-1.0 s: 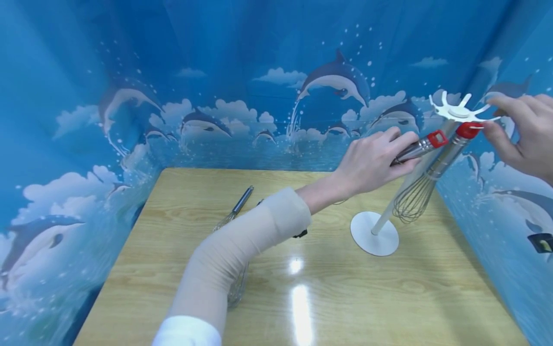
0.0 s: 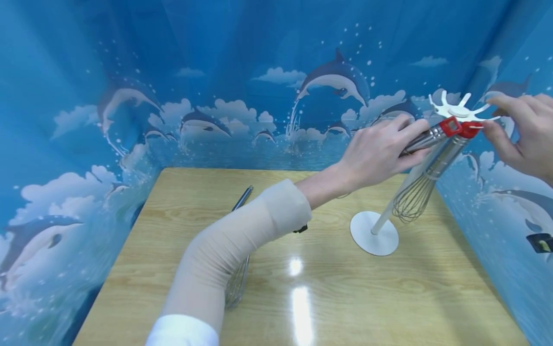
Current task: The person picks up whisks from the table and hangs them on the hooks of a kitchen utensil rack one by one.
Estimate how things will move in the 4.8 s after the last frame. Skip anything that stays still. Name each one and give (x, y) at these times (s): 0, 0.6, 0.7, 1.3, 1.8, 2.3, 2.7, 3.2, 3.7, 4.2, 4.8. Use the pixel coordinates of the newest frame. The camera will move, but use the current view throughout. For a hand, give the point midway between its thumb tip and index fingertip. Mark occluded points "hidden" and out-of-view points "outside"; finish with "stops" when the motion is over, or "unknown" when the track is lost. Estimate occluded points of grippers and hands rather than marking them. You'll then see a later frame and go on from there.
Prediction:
steel whisk with red cap: (416, 145) (419, 144) (419, 145) (420, 147) (424, 150) (424, 152) (425, 152) (426, 152) (427, 152) (428, 152) (419, 163)
left hand: (429, 142) (432, 138) (432, 139) (432, 142) (433, 145) (432, 148) (433, 149) (432, 150) (433, 151) (434, 152) (424, 152)

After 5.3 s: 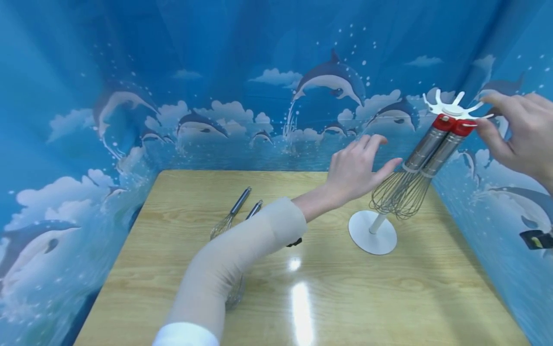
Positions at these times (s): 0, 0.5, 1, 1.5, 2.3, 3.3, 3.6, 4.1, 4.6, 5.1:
left hand: (394, 153) (370, 155) (342, 148) (315, 153) (286, 168) (265, 193) (264, 200) (261, 211) (258, 220) (255, 228)

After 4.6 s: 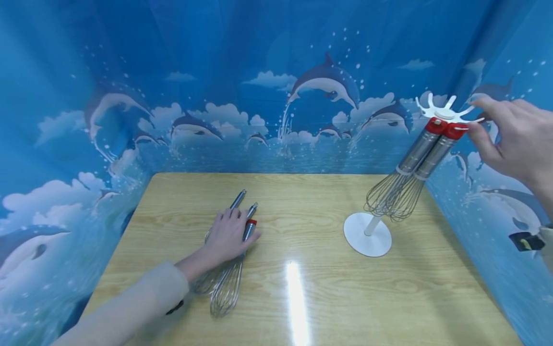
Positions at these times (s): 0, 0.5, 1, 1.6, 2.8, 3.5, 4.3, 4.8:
steel whisk with red cap: (239, 260) (239, 260) (239, 260) (244, 252) (253, 251) (257, 251) (259, 251) (262, 251)
left hand: (253, 222) (250, 231) (248, 237) (255, 235) (263, 237) (267, 239) stops

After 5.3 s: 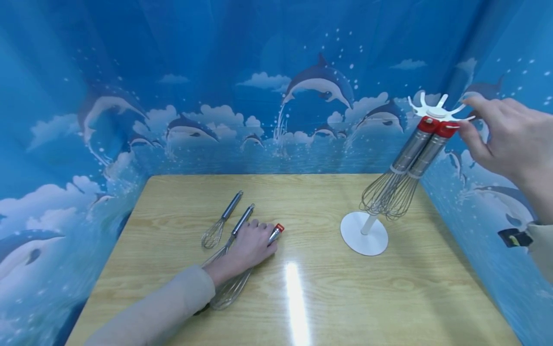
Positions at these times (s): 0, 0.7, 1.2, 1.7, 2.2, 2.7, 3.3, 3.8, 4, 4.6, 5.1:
steel whisk with red cap: (262, 250) (269, 247) (274, 248) (278, 243) (284, 237) (294, 230) (306, 222) (322, 212) (327, 208) (337, 192) (347, 181)
left hand: (271, 238) (278, 235) (283, 235) (287, 229) (293, 224) (302, 217) (315, 210) (331, 200) (337, 196) (349, 179) (362, 167)

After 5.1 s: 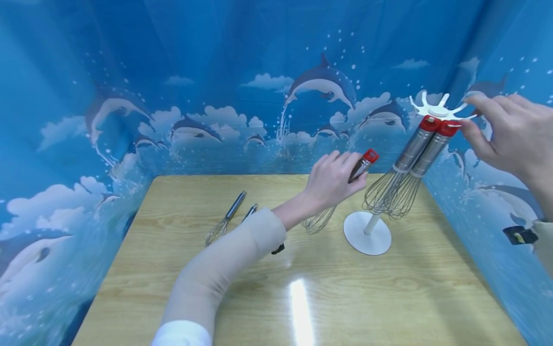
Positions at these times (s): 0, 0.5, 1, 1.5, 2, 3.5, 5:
steel whisk with red cap: (350, 181) (363, 167) (375, 156) (380, 145) (383, 139) (385, 139) (388, 143)
left hand: (364, 166) (379, 150) (392, 139) (396, 127) (400, 120) (401, 124) (400, 131)

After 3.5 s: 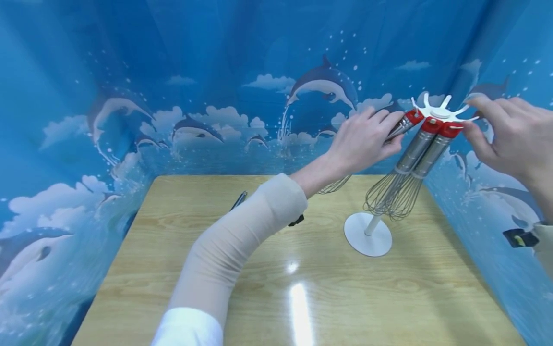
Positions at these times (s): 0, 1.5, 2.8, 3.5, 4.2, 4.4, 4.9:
steel whisk with red cap: (386, 140) (390, 144) (388, 155) (396, 157) stops
left hand: (402, 125) (402, 132) (401, 140) stops

